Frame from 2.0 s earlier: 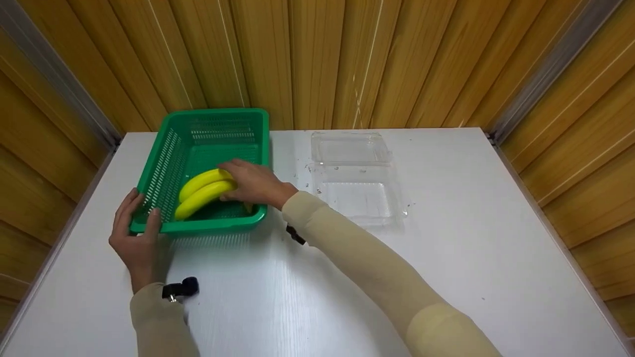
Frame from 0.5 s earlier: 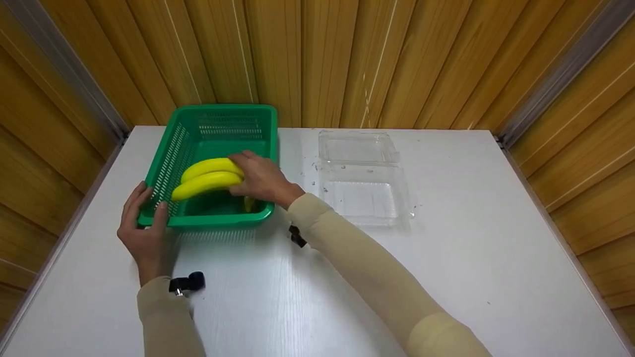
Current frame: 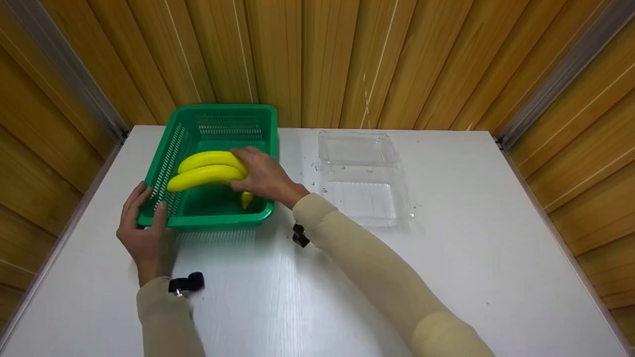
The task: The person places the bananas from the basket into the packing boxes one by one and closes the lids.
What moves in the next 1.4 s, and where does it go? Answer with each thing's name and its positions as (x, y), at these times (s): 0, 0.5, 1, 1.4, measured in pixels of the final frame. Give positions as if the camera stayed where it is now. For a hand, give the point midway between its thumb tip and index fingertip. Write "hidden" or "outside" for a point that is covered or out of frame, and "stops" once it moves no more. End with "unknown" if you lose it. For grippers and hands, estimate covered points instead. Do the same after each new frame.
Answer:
bunch of yellow bananas: (214, 169) (219, 155) (228, 151) (239, 150)
right hand: (235, 170) (244, 156) (255, 154) (266, 153)

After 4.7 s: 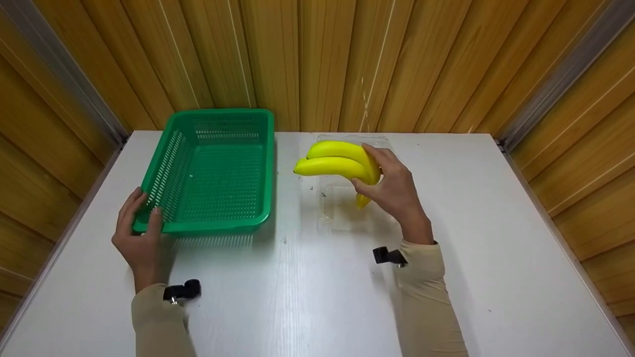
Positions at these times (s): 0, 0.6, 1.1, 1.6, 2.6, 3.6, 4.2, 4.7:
bunch of yellow bananas: (339, 162) (356, 163) (363, 166) (365, 172) (362, 181) (361, 187) stops
right hand: (363, 166) (379, 168) (385, 171) (388, 176) (384, 183) (380, 187) stops

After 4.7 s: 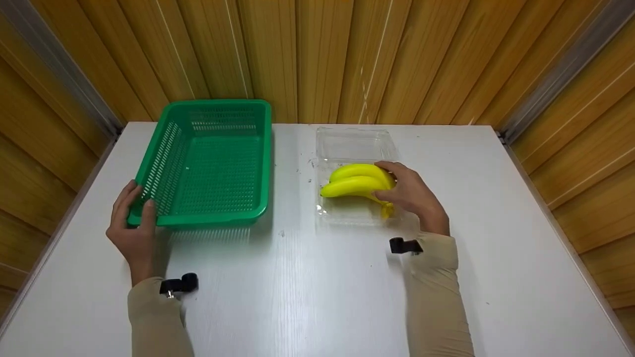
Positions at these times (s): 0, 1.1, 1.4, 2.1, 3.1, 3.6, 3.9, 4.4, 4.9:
right hand: (380, 182) (379, 183) (379, 183) (385, 176) (400, 171) (403, 171) stops

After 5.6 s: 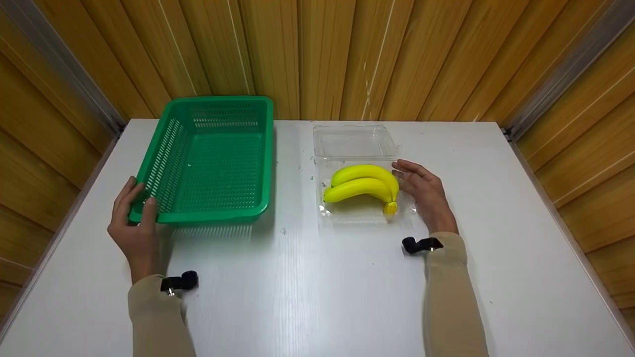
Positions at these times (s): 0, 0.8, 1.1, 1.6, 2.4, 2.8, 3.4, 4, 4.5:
left hand: (150, 193) (133, 182) (139, 174) (167, 164) (206, 159) (223, 153) (266, 148) (294, 148) (307, 152)

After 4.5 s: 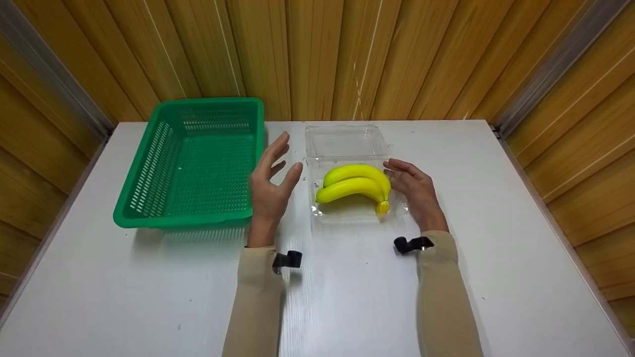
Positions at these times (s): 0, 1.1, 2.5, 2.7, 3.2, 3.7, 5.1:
left hand: (298, 152) (310, 161) (315, 175) (315, 174) (313, 172) (313, 169) (308, 166)

